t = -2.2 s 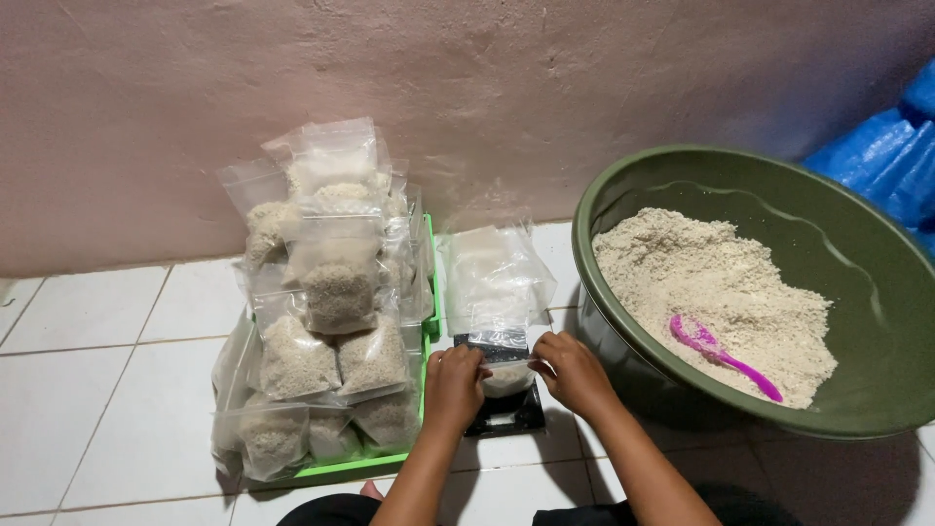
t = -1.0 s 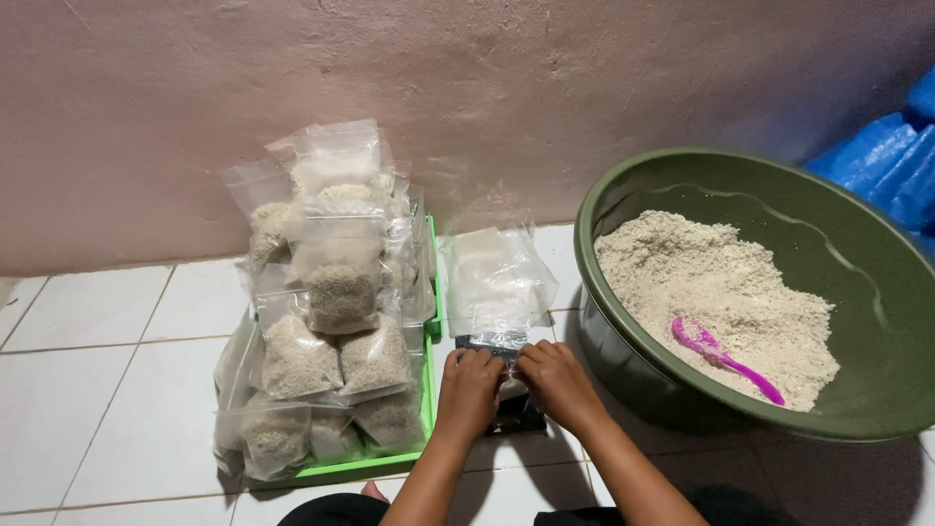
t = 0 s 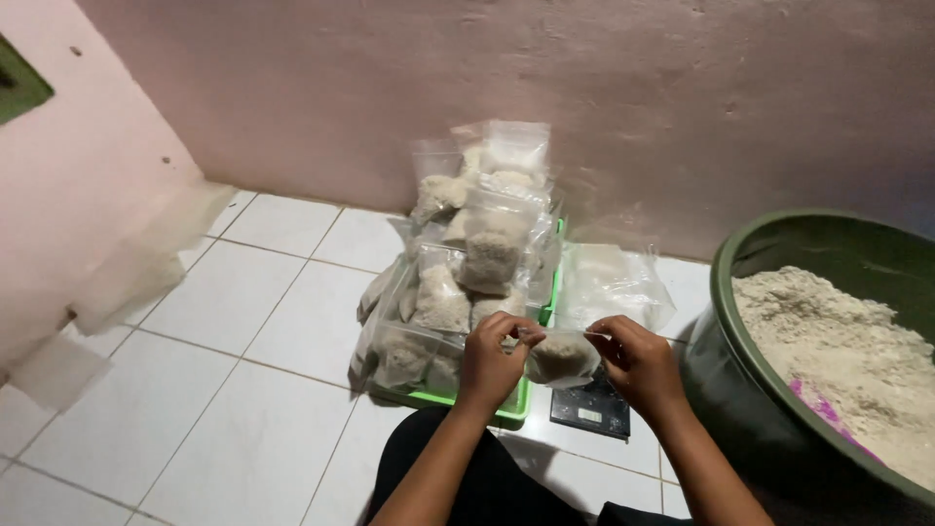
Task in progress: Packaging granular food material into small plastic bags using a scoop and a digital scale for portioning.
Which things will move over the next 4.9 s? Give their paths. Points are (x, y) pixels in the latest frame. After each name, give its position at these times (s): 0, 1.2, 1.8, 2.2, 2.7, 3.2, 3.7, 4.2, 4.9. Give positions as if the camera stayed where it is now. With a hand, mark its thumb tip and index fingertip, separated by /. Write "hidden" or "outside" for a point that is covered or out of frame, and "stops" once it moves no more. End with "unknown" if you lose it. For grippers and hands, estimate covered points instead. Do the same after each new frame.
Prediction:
clear zip bag of grains: (562, 358) (352, 309) (372, 323) (374, 329) (343, 333) (358, 311) stops
left hand: (544, 338)/(537, 332) (328, 338)/(333, 296) (350, 347)/(355, 321) (365, 339)/(369, 321) (366, 289)/(366, 292) (580, 373)/(576, 347) (568, 369)/(560, 350) (620, 390)/(614, 353) (616, 375)/(620, 329)
right hand: (595, 340)/(592, 339) (343, 312)/(345, 316) (362, 343)/(362, 319) (369, 337)/(375, 330) (425, 333)/(421, 324) (620, 398)/(623, 378) (612, 358)/(634, 357) (630, 367)/(627, 371) (614, 359)/(613, 342)

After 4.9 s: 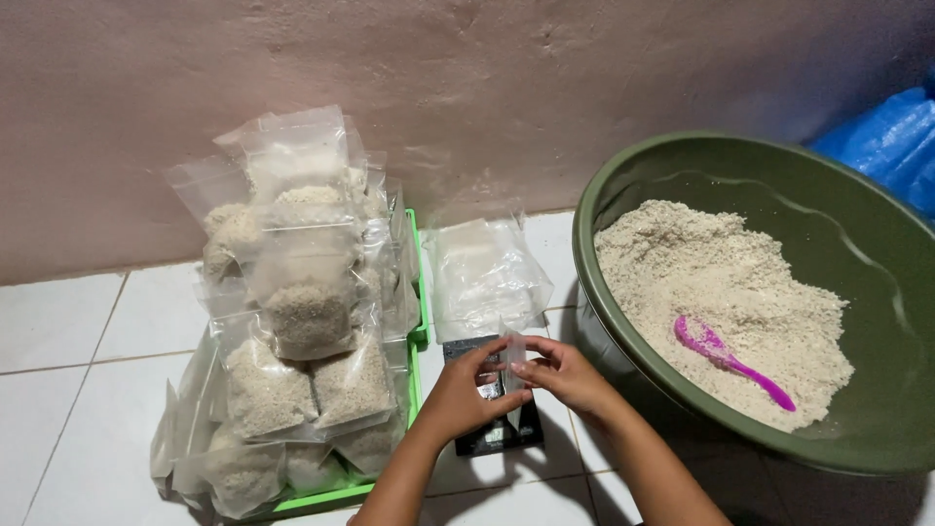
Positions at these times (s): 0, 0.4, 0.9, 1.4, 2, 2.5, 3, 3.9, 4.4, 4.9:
clear zip bag: (513, 374) (510, 377) (504, 374) (504, 362) (506, 365) (515, 382) (494, 356) (662, 256) (661, 258) (661, 250)
pink plastic scoop: (728, 359) (728, 359) (728, 359) (728, 359) (728, 359) (728, 359) (728, 359) (706, 359) (702, 342) (721, 226)
left hand: (524, 400)/(512, 338) (514, 396)/(502, 340) (501, 390)/(495, 338) (497, 380)/(497, 364) (494, 376)/(492, 367) (520, 441)/(514, 334) (509, 381)/(477, 324) (689, 264)/(640, 223) (689, 279)/(641, 225) (685, 281)/(638, 229)
right hand: (517, 372)/(511, 345) (517, 376)/(512, 347) (510, 373)/(509, 347) (511, 376)/(509, 357) (530, 373)/(520, 348) (528, 369)/(514, 340) (525, 357)/(528, 333) (735, 388)/(731, 374) (726, 365)/(724, 355) (735, 242)/(741, 241)

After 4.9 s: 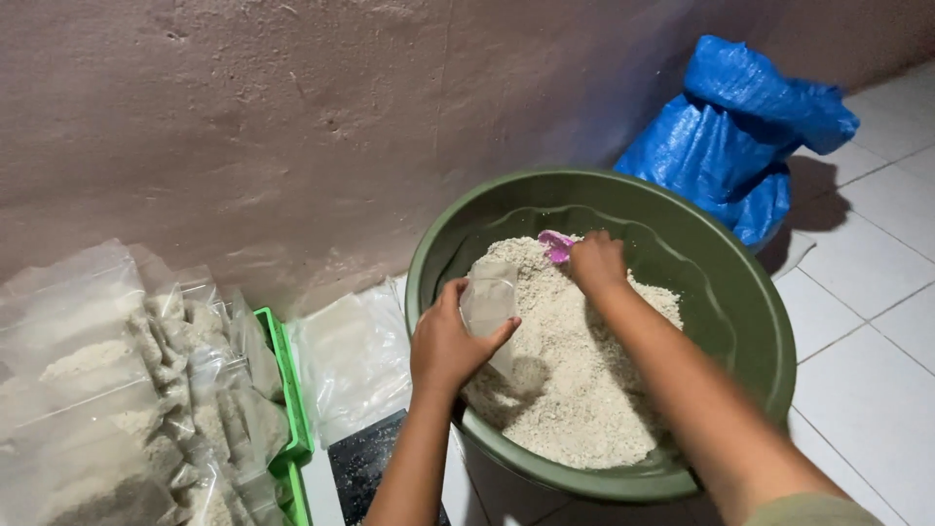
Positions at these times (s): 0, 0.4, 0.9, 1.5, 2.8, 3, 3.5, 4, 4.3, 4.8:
clear zip bag: (489, 302) (485, 302) (487, 306) (482, 300) (486, 307) (486, 304) (533, 324) (529, 330) (533, 329) (521, 330)
pink plastic scoop: (565, 248) (517, 293) (574, 286) (550, 319) (549, 347) (575, 331) (628, 275) (598, 287) (578, 302) (550, 291)
left hand: (516, 329)/(466, 286) (512, 333)/(459, 276) (516, 335)/(466, 273) (510, 325)/(457, 273) (513, 327)/(457, 271) (516, 332)/(461, 274) (560, 359)/(509, 291) (564, 363)/(509, 294) (559, 362)/(510, 299) (549, 351)/(503, 297)
right hand: (581, 260)/(587, 258) (529, 297)/(527, 295) (583, 295)/(589, 285) (566, 318)/(572, 312) (554, 349)/(559, 352) (581, 331)/(578, 335) (664, 266)/(667, 281) (612, 277)/(633, 286) (591, 286)/(601, 295) (570, 279)/(588, 267)

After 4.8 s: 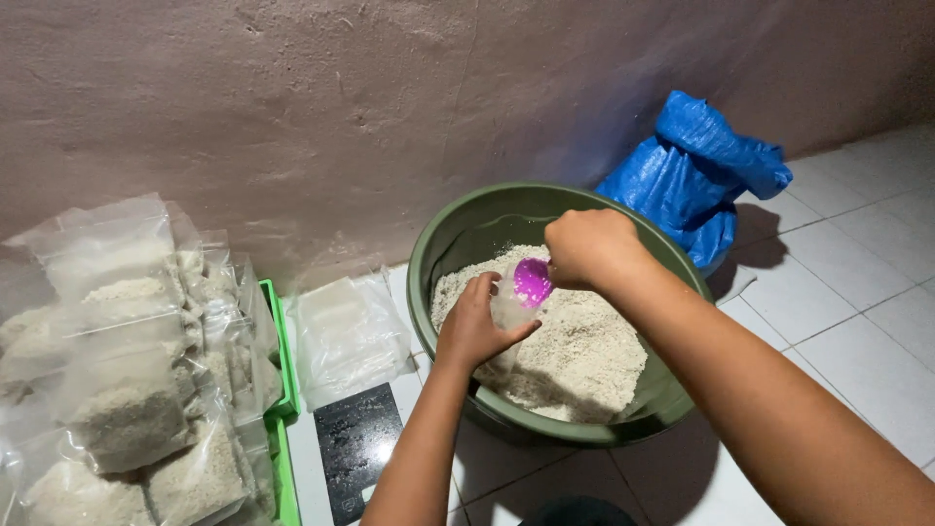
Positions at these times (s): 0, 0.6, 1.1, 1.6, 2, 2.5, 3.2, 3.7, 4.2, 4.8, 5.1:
clear zip bag: (511, 310) (491, 304) (493, 303) (493, 304) (495, 309) (497, 318) (508, 312) (500, 321) (502, 305) (498, 294) (494, 293)
pink plastic scoop: (539, 279) (550, 341) (524, 357) (527, 348) (567, 310) (563, 278) (541, 301) (499, 301) (573, 259) (537, 348) (533, 352)
left hand: (534, 328)/(498, 281) (508, 318)/(476, 280) (508, 315)/(476, 282) (509, 317)/(477, 282) (510, 325)/(480, 289) (517, 324)/(488, 288) (523, 334)/(489, 292) (513, 346)/(479, 306) (510, 334)/(478, 296) (509, 323)/(476, 286) (508, 318)/(474, 274)
right hand: (558, 266)/(573, 260) (573, 336)/(574, 337) (535, 350)/(537, 359) (536, 336)/(540, 347) (582, 308)/(592, 313) (578, 277)/(587, 283) (551, 280)/(564, 291) (526, 289)/(525, 294) (600, 259)/(608, 269) (553, 346)/(555, 345) (540, 343)/(546, 351)

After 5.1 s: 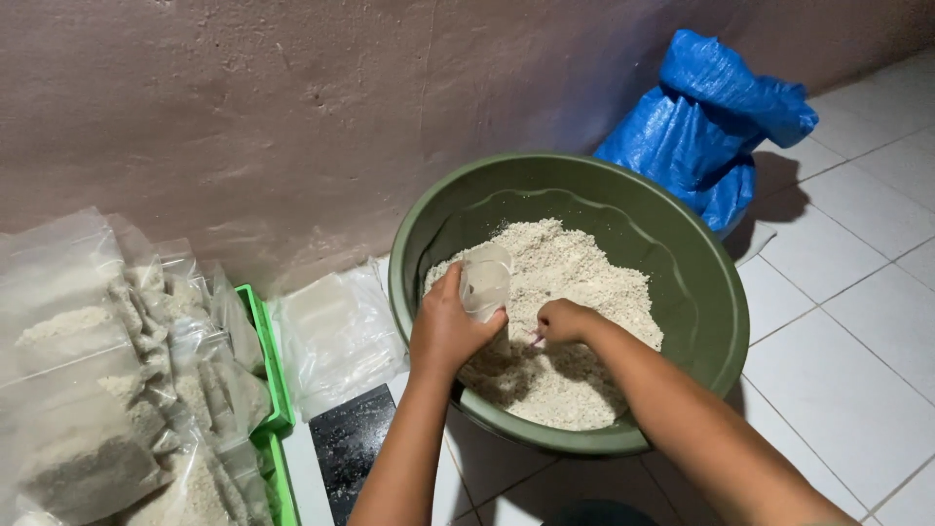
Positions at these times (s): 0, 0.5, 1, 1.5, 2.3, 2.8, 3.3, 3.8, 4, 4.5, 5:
clear zip bag: (484, 288) (499, 300) (502, 301) (501, 305) (497, 301) (496, 301) (496, 298) (477, 276) (477, 279) (495, 297) (499, 308)
pink plastic scoop: (536, 339) (573, 296) (572, 263) (527, 294) (554, 240) (592, 262) (569, 271) (514, 309) (519, 321) (571, 309) (580, 266)
left hand: (501, 316)/(460, 267) (510, 336)/(477, 276) (512, 337)/(475, 278) (510, 340)/(473, 290) (505, 338)/(468, 297) (507, 340)/(465, 295) (506, 333)/(469, 289) (490, 302)/(451, 259) (489, 305)/(453, 263) (503, 333)/(471, 284) (508, 341)/(472, 299)
right hand: (543, 329)/(550, 336) (593, 291)/(599, 296) (596, 260)/(605, 262) (546, 271)/(555, 276) (587, 244)/(590, 246) (628, 274)/(624, 259) (596, 280)/(593, 273) (530, 318)/(528, 314) (524, 325)/(525, 328) (588, 305)/(591, 311) (611, 267)/(612, 272)

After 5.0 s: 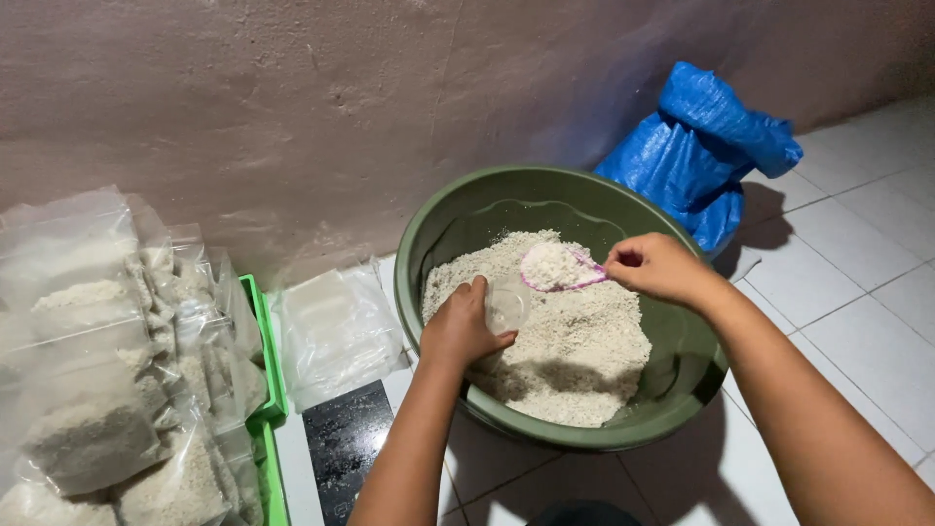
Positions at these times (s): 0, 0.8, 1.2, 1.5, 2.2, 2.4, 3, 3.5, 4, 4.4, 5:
clear zip bag: (504, 308) (503, 305) (502, 303) (502, 305) (503, 304) (504, 298) (505, 294) (546, 266) (581, 271) (492, 284) (370, 412)
pink plastic scoop: (583, 272) (535, 285) (588, 269) (571, 326) (574, 261) (597, 262) (562, 360) (575, 364) stops
left hand: (512, 340)/(479, 300) (512, 334)/(477, 298) (510, 336)/(478, 297) (513, 335)/(482, 297) (514, 336)/(485, 299) (514, 332)/(483, 297) (515, 320)/(486, 295) (563, 282)/(524, 263) (525, 351)/(472, 275) (304, 407)/(295, 387) (335, 445)/(343, 400)
right hand: (611, 274)/(612, 279) (563, 278)/(572, 289) (622, 274)/(627, 291) (589, 332)/(590, 332) (596, 266)/(583, 256) (620, 273)/(611, 260) (575, 358)/(575, 342) (538, 340)/(574, 250) (559, 310)/(593, 289) (461, 354)/(479, 291) (389, 429)/(381, 392)

